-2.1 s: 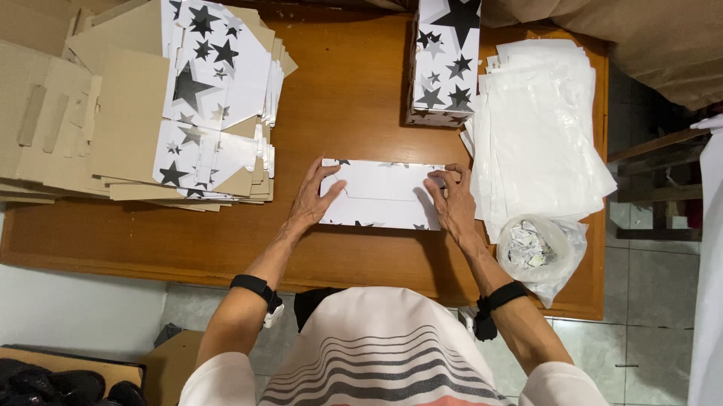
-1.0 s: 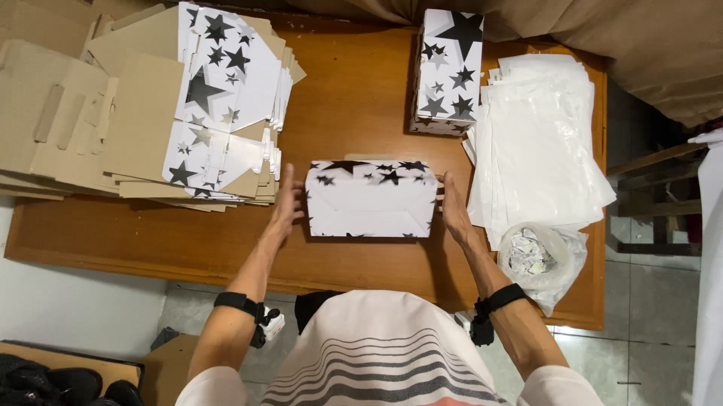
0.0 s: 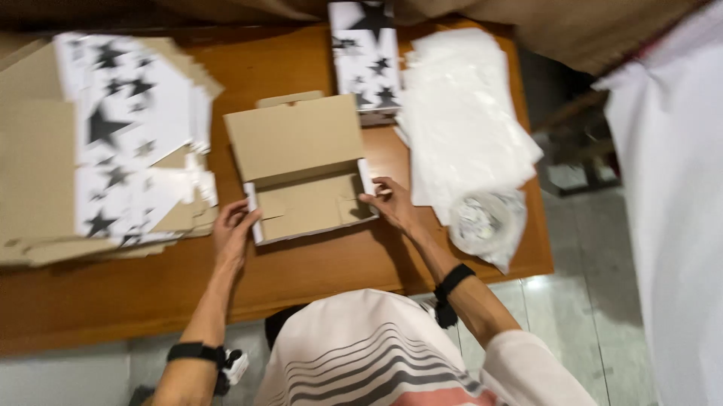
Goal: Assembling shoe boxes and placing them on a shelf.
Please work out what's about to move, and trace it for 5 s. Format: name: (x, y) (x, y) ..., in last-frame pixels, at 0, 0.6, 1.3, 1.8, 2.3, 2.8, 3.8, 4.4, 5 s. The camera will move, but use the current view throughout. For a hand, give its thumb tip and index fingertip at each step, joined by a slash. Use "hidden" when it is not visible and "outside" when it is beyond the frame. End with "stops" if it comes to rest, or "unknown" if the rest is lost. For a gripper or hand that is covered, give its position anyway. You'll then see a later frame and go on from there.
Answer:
star-patterned shoe box: (303, 178) (311, 171) (322, 172) (317, 178) (316, 180) (319, 178) (322, 180) (315, 176) (317, 175)
white wrapping paper sheet: (469, 122) (468, 122) (465, 113) (310, 168) (319, 173) (321, 176) (326, 183) (317, 174) (320, 175)
left hand: (259, 214)/(249, 203) (270, 208)/(258, 197) (263, 208)/(254, 191) (269, 183)/(258, 168) (289, 190)/(284, 171) (293, 194)/(280, 178) (292, 185)/(271, 162) (289, 180)/(263, 156) (290, 178)/(263, 156)
right hand: (366, 195)/(378, 182) (454, 178)/(459, 173) (440, 141)/(443, 143) (299, 199)/(310, 202) (325, 202)/(322, 175) (321, 225)/(317, 212) (327, 218)/(321, 218) (339, 218)/(331, 208) (472, 217)/(466, 206)

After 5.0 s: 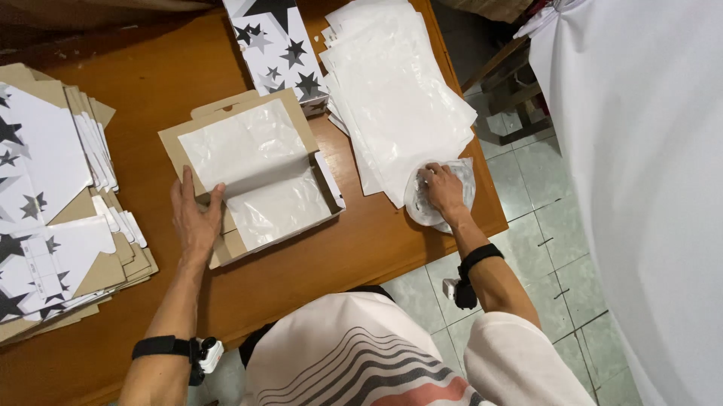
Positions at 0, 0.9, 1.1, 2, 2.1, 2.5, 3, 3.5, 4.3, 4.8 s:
white wrapping paper sheet: (256, 174) (256, 174) (256, 183) (274, 205) (275, 207) (270, 222) (279, 205) (269, 214) (260, 211) (260, 211)
left hand: (223, 187)/(186, 169) (221, 189)/(190, 171) (219, 193)/(195, 178) (224, 221)/(220, 218) (228, 229)/(227, 226) (229, 225)/(239, 213) (271, 211)/(268, 215) (249, 212)/(246, 201) (200, 239)/(191, 224) (219, 256)/(212, 231)
right hand: (428, 184)/(421, 173) (299, 165)/(302, 153) (287, 152)/(295, 132) (311, 174)/(304, 174) (314, 182)/(305, 182) (294, 209)/(285, 204) (277, 226)/(290, 214) (281, 207)/(282, 199) (317, 196)/(315, 187) (323, 229)/(317, 184)

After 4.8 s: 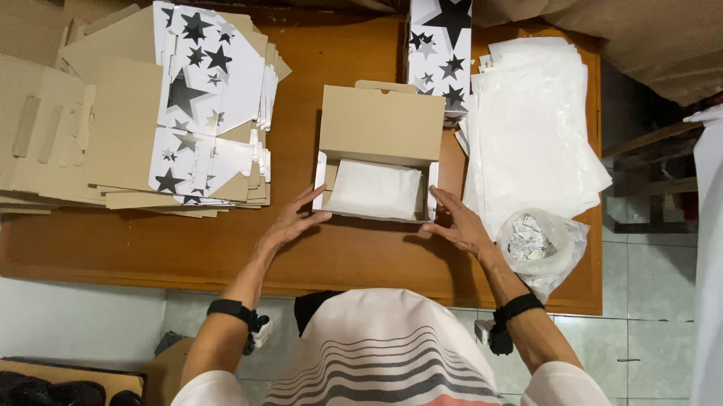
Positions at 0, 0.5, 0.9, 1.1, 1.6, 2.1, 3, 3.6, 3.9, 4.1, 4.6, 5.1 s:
star-patterned shoe box: (380, 157) (379, 159) (374, 184) (374, 186) (378, 188) (377, 189) (376, 188) (376, 191) (377, 190) (377, 189) (352, 168) (386, 117)
left hand: (326, 211)/(326, 188) (327, 208)/(311, 176) (325, 210)/(311, 180) (326, 216)/(316, 179) (355, 226)/(350, 194) (353, 223)/(357, 197) (362, 228)/(367, 204) (368, 231)/(373, 215) (367, 227)/(374, 211) (361, 227)/(374, 210) (325, 192)/(335, 176) (368, 168)/(370, 148)
right hand: (423, 228)/(432, 186) (439, 183)/(441, 165) (439, 173)/(436, 156) (438, 176)/(428, 171) (393, 228)/(397, 195) (395, 224)/(395, 198) (384, 230)/(382, 212) (391, 231)/(377, 223) (387, 227)/(382, 218) (386, 214)/(386, 198) (394, 217)/(395, 179) (413, 190)/(413, 160)

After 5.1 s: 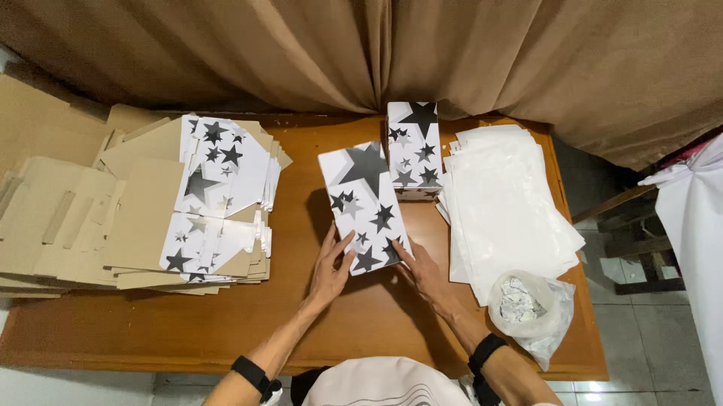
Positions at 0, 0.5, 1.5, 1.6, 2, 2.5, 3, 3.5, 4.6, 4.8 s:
star-patterned shoe box: (364, 209) (400, 124) (405, 148) stops
star-patterned shoe box: (200, 194) (200, 194) (194, 221) (206, 235) (248, 280) (345, 304) (351, 292) (347, 277) (354, 296) (354, 299)
left hand: (353, 251)/(354, 233) (359, 211)/(358, 190) (266, 277)/(255, 244) (265, 284)/(258, 256) (260, 333)/(265, 309) (320, 355)/(335, 340) (275, 277)/(275, 253) (255, 292)/(259, 262) (301, 348)/(296, 292) (297, 348)/(293, 293)
right hand: (396, 267)/(393, 241) (424, 191)/(430, 163) (449, 252)/(465, 229) (449, 259)/(465, 237) (404, 278)/(410, 257) (384, 321)/(384, 294) (398, 318)/(400, 289) (384, 311)/(391, 274) (372, 362)/(378, 307) (377, 362)/(381, 313)

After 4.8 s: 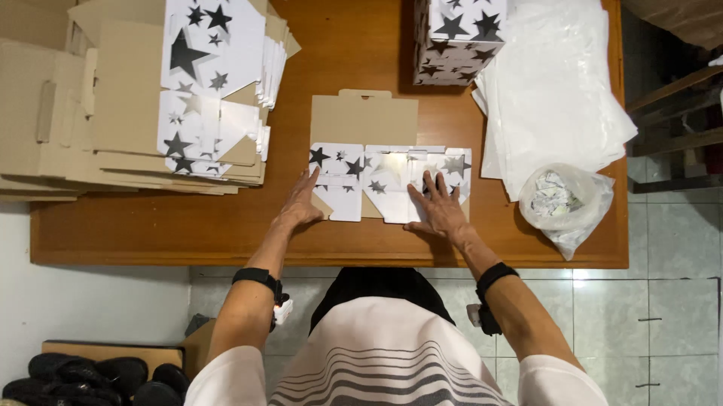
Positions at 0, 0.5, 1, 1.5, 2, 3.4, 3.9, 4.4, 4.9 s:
star-patterned shoe box: (385, 162) (386, 162) (393, 161) (373, 153) stops
left hand: (324, 222)/(317, 169) (330, 224)/(318, 172) (345, 233)/(327, 171) (328, 201)/(317, 183) (318, 193)/(314, 175) (309, 129)/(301, 133) (303, 128)/(298, 134) (301, 128)/(298, 133) (304, 147)/(299, 135)
right hand: (405, 232)/(410, 186) (419, 209)/(416, 192) (416, 201)/(410, 191) (379, 198)/(367, 182) (403, 219)/(419, 186) (444, 136)/(460, 121) (436, 137)/(441, 113) (428, 196)/(452, 148) (420, 174)/(454, 146)

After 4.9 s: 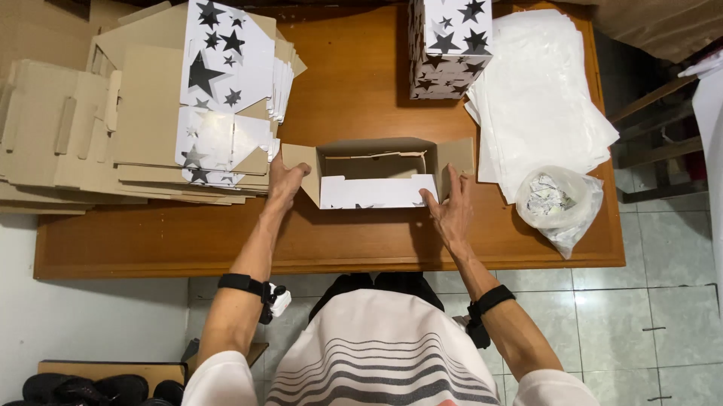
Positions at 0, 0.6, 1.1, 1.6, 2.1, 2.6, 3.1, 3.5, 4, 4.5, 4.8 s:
left hand: (309, 169)/(303, 158) (311, 170)/(303, 158) (342, 179)/(327, 161) (330, 173)/(321, 132) (332, 175)/(321, 132) (333, 176)/(314, 131) (330, 170)/(326, 152) (337, 166)/(322, 150) (336, 166)/(318, 149) (379, 215)/(366, 178) (378, 215)/(367, 175)
right hand: (420, 191)/(449, 165) (418, 191)/(433, 154) (417, 191)/(427, 136) (415, 189)/(423, 155) (418, 192)/(420, 160) (413, 164)/(425, 131) (411, 157)/(416, 156) (403, 165)/(420, 142) (385, 168)/(401, 143) (383, 167)/(400, 144) (381, 163)/(398, 140)

